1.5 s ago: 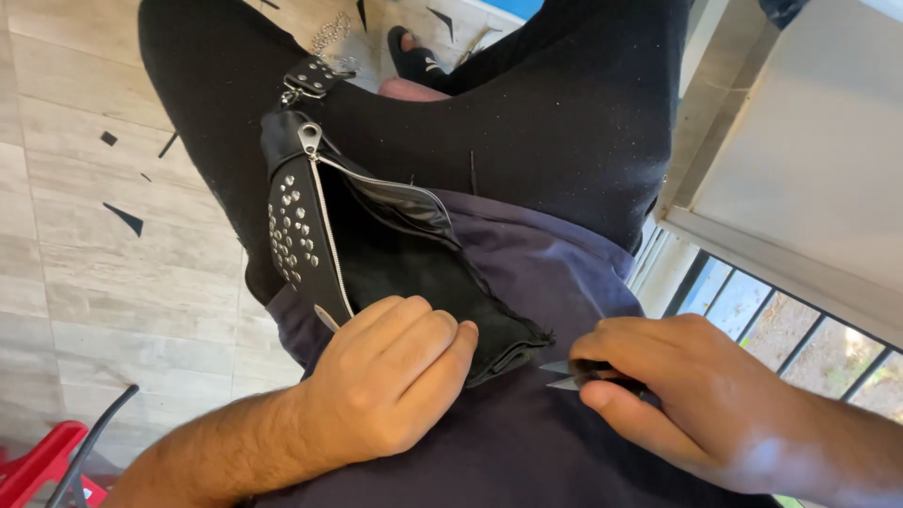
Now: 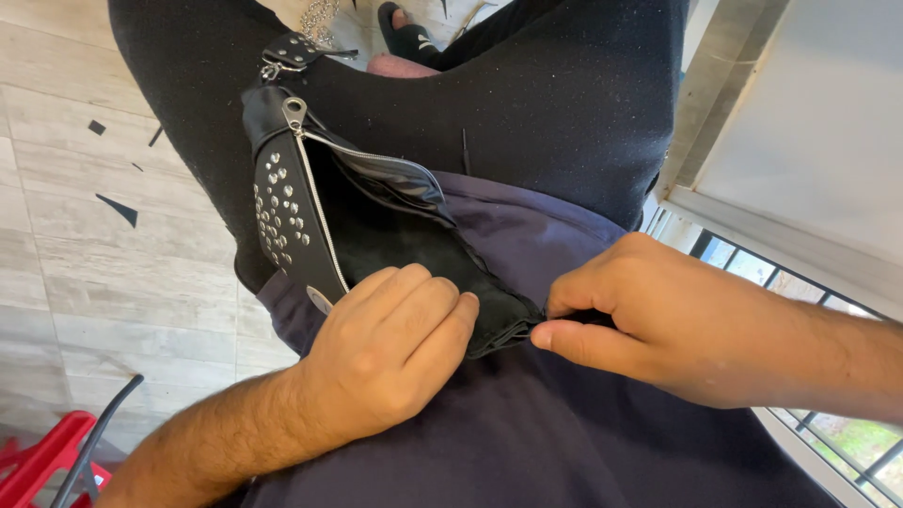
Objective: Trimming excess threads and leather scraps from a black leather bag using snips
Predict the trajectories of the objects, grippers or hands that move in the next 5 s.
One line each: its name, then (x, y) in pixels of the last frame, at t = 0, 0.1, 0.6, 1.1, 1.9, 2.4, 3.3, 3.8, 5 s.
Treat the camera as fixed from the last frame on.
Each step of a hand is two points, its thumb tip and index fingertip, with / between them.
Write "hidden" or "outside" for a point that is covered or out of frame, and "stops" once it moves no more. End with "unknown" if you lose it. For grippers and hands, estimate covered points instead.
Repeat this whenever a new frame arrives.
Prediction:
black studded leather bag: (360, 233) (361, 232) (365, 232) (362, 229) (365, 226) (368, 226) (361, 225) (358, 226) (316, 244)
black thread snips: (586, 320) (585, 320) (586, 322) (583, 313) (593, 321) (584, 326) (587, 318) (557, 296) (520, 274)
left hand: (465, 300)/(465, 303) (479, 330)/(472, 291) (474, 299)/(469, 304) (472, 294)/(472, 296) (470, 299)/(470, 294) (477, 292)/(475, 294) (465, 285)/(461, 295) (484, 315)/(487, 322) (496, 366)/(479, 360)
right hand: (533, 337)/(612, 352) (533, 337)/(605, 353) (533, 338)/(602, 360) (536, 324)/(622, 347) (553, 328)/(606, 357) (534, 332)/(613, 356) (569, 333)/(583, 335) (513, 313)/(509, 301) (490, 304)/(500, 314)

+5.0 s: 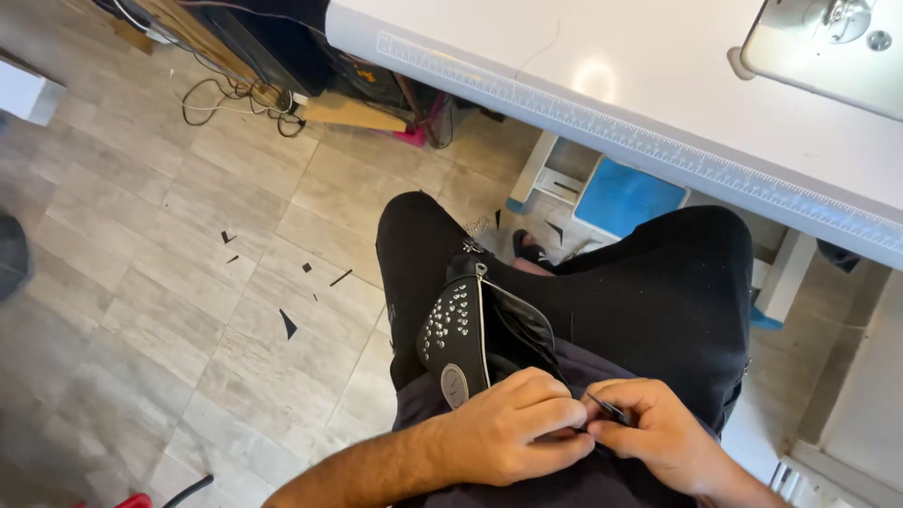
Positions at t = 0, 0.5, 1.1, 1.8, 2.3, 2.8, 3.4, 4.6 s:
black studded leather bag: (488, 346) (479, 334) (489, 336) (508, 330) (495, 332) (485, 333) (413, 408) (423, 371)
black thread snips: (611, 411) (600, 410) (617, 375) (624, 406) (616, 422) (671, 377) (631, 298) (661, 40)
small black leather tab: hidden hidden hidden hidden (578, 404) (622, 375) (591, 311) (605, 71)
metal D-ring: hidden hidden hidden hidden hidden (595, 372) (566, 315) (518, 333)
left hand: (591, 439)/(581, 428) (564, 415)/(559, 425) (563, 424)/(554, 434) (568, 398)/(555, 383) (568, 399)/(554, 386) (559, 395)/(540, 385) (507, 465)/(500, 444) (513, 332)/(518, 319)
right hand: (586, 429)/(592, 441) (570, 425)/(575, 417) (583, 401)/(588, 407) (584, 394)/(583, 387) (584, 404)/(588, 392) (631, 379)/(646, 377) (599, 315)/(608, 310) (627, 63)/(635, 66)

